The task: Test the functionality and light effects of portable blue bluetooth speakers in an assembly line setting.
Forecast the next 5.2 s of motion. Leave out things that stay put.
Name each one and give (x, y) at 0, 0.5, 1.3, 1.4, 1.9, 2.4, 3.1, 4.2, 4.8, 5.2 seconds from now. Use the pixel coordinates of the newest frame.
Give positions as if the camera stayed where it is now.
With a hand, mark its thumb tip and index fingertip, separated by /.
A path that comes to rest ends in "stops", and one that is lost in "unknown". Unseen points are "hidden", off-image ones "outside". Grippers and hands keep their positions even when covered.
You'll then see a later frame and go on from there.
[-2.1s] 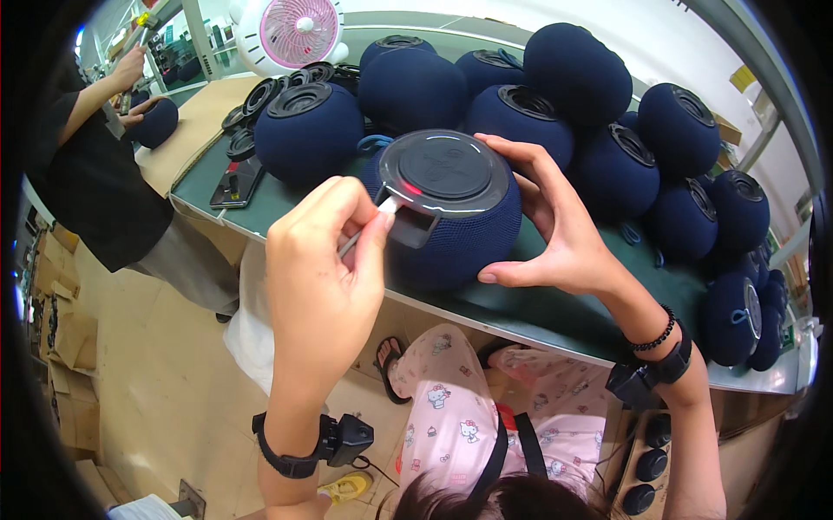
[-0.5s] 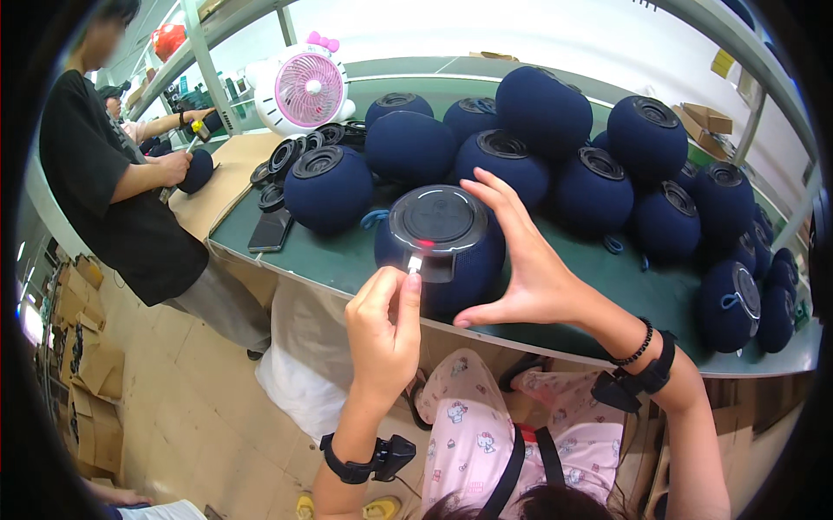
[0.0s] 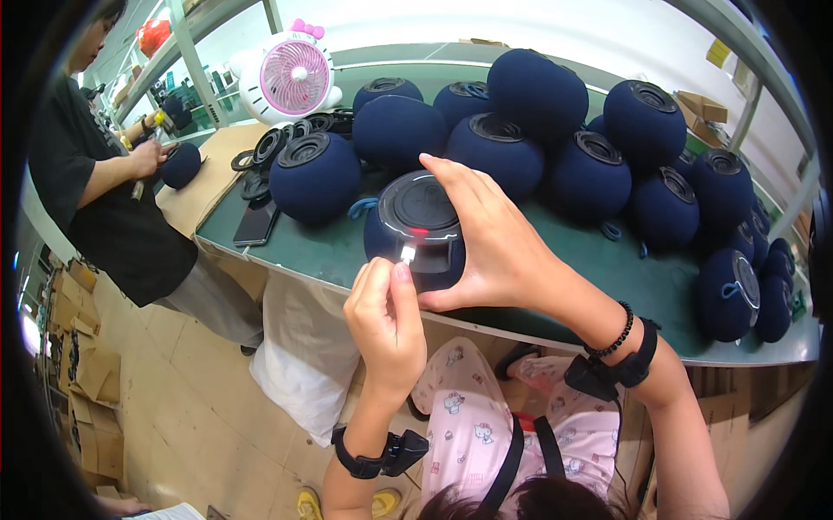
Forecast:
white charging cable: (407, 255) (408, 254) (359, 228) (360, 230) (346, 229) (340, 223) (381, 256) (402, 305) (431, 256) (420, 257)
round blue speaker: (419, 234) (418, 234) (450, 244) (466, 251) (625, 262) (631, 264) (631, 264) (451, 250) (466, 240) (467, 239)
round blue speaker: (726, 295) (726, 295) (726, 295) (726, 295) (726, 295) (722, 297) (706, 297) (637, 264) stops
left hand: (399, 260)/(393, 300) (407, 272)/(401, 305) (360, 241)/(365, 257) (360, 242)/(363, 258) (345, 241)/(345, 255) (343, 246)/(358, 251) (372, 272)/(384, 292) (398, 315)/(402, 331) (422, 263)/(414, 280) (406, 259)/(404, 285)
right hand: (430, 289)/(435, 156) (428, 284)/(437, 160) (469, 292)/(471, 161) (488, 306)/(487, 173) (618, 324)/(671, 201) (730, 340)/(747, 262) (727, 310)/(741, 253) (452, 269)/(481, 180) (454, 258)/(485, 177) (448, 262)/(478, 179)

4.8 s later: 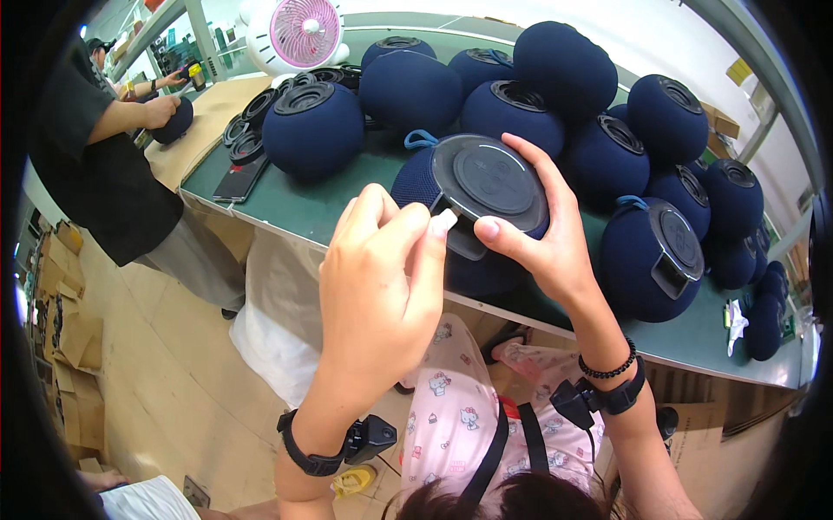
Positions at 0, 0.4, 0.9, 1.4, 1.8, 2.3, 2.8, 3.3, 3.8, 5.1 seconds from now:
white charging cable: (444, 221) (430, 221) (426, 220) (416, 220) (425, 207) (414, 220) (414, 224) (414, 228) (349, 203) (423, 187)
round blue speaker: (471, 212) (472, 211) (473, 210) (465, 212) (469, 204) (463, 211) (459, 214) (446, 215) (475, 198) (682, 263)
round blue speaker: (651, 259) (651, 259) (651, 259) (651, 259) (651, 259) (651, 259) (651, 259) (651, 259) (651, 259) (709, 310)
left hand: (433, 228)/(422, 247) (415, 222)/(408, 252) (424, 229)/(410, 246) (415, 225)/(400, 244) (411, 207)/(393, 238) (397, 244)/(391, 249) (396, 242)/(392, 253) (401, 250)/(397, 266) (343, 237)/(353, 263) (421, 205)/(410, 208)
right hand: (469, 226)/(506, 144) (462, 230)/(498, 145) (450, 230)/(488, 143) (443, 232)/(481, 145) (444, 229)/(483, 143) (445, 227)/(486, 143) (451, 226)/(486, 144) (437, 280)/(475, 134) (454, 259)/(484, 129) (702, 348)/(757, 267)

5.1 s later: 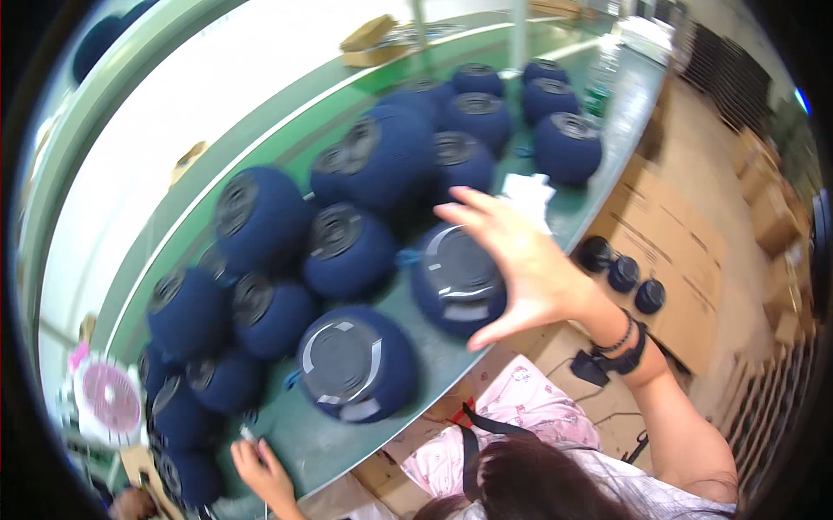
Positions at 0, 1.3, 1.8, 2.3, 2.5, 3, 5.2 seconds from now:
round blue speaker: (358, 363) hidden hidden hidden (303, 389) (341, 387) (691, 333)
round blue speaker: (462, 279) (674, 329) (667, 326) (670, 315) stops
right hand: (475, 339)/(453, 210) (669, 317)/(694, 320) (660, 318)/(685, 315) (667, 299)/(686, 297) (629, 284)/(647, 266) (388, 412)/(332, 299) (680, 333)/(700, 351)

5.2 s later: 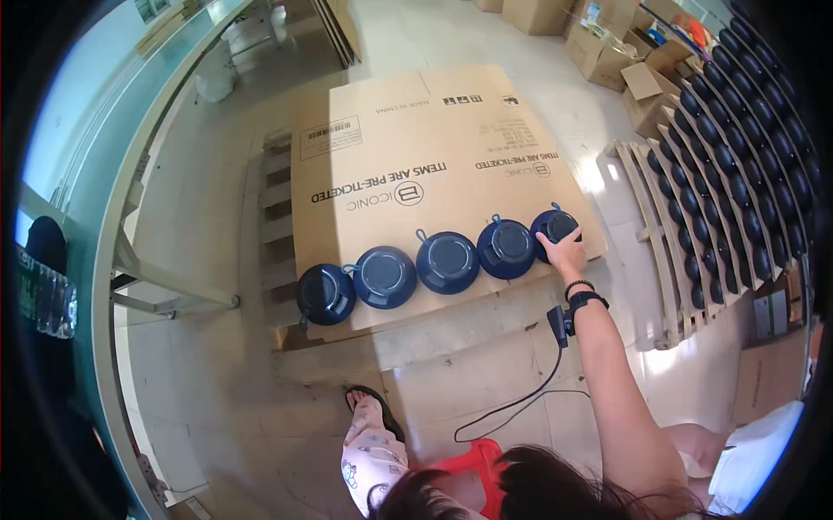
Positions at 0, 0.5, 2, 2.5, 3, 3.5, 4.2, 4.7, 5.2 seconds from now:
right hand: (539, 235)/(584, 225) (549, 265)/(579, 243) unknown

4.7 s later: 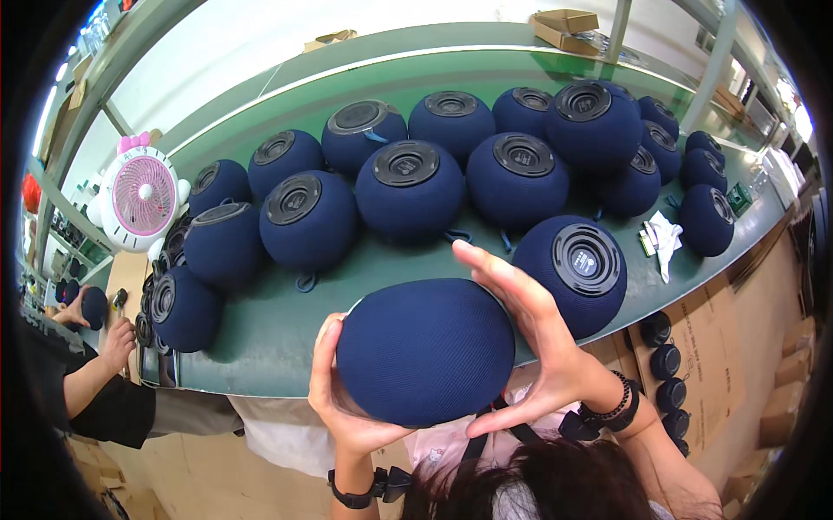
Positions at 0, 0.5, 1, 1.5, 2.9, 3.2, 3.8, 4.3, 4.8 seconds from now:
round blue speaker: (424, 351) (417, 376) (426, 370) (385, 329) (405, 292) stops
round blue speaker: (570, 274) (570, 274) (570, 274) (570, 274) (584, 276) (621, 316) (617, 338) (610, 316) (581, 324)
left hand: (440, 410)/(329, 318) (401, 382)/(282, 316) (438, 417)/(352, 330) (322, 364)/(382, 324) (440, 439)/(406, 415) (589, 434)/(486, 294) (604, 382)/(574, 286) (582, 406)/(609, 311) (563, 389)/(497, 270)
right hand: (474, 430)/(487, 262) (472, 419)/(453, 295) (457, 432)/(429, 301) (556, 416)/(525, 271) (603, 341)/(620, 230) (627, 408)/(674, 286) (612, 404)/(657, 261) (588, 381)/(632, 294) (605, 401)/(628, 251)

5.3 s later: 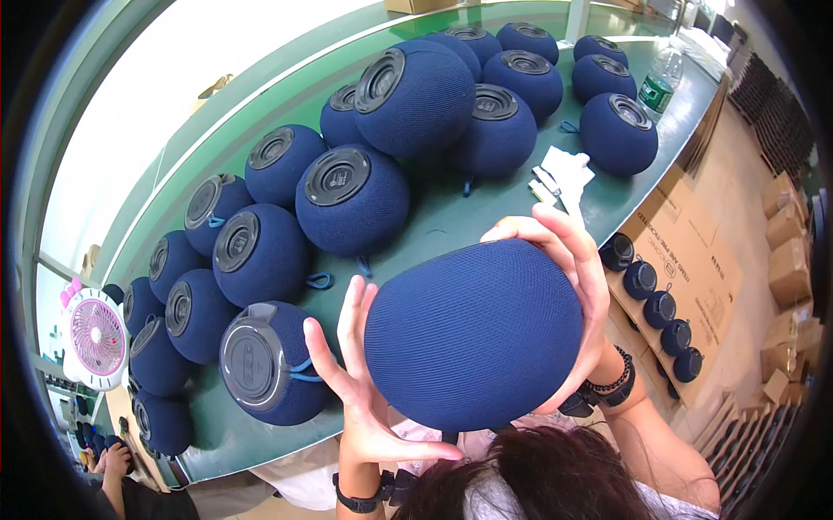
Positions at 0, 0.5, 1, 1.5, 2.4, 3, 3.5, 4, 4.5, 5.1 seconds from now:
round blue speaker: (276, 363) (276, 363) (276, 363) (276, 363) (276, 363) (283, 361) (269, 385) (323, 370) (329, 377) (309, 368)
round blue speaker: (472, 335) (440, 333) (424, 324) (423, 329) (432, 303) stops
white wiping cloth: (568, 177) (568, 177) (568, 177) (568, 177) (568, 177) (568, 177) (568, 177) (558, 212) (494, 260) (465, 272)
left hand: (469, 455)/(298, 318) (438, 406)/(380, 306) (411, 396)/(391, 317) (420, 369)/(405, 313) (413, 362)/(353, 308) (334, 401)/(272, 347) (207, 419)/(228, 366) (240, 351)/(300, 342) (234, 366)/(283, 355) (236, 419)/(193, 381)
right hand: (520, 409)/(533, 206) (481, 416)/(493, 230) (450, 402)/(484, 251) (474, 451)/(500, 234) (478, 336)/(480, 245) (509, 301)/(510, 219) (569, 216)/(583, 178) (566, 208)/(559, 193) (514, 238)/(501, 226) (473, 288)/(465, 268)

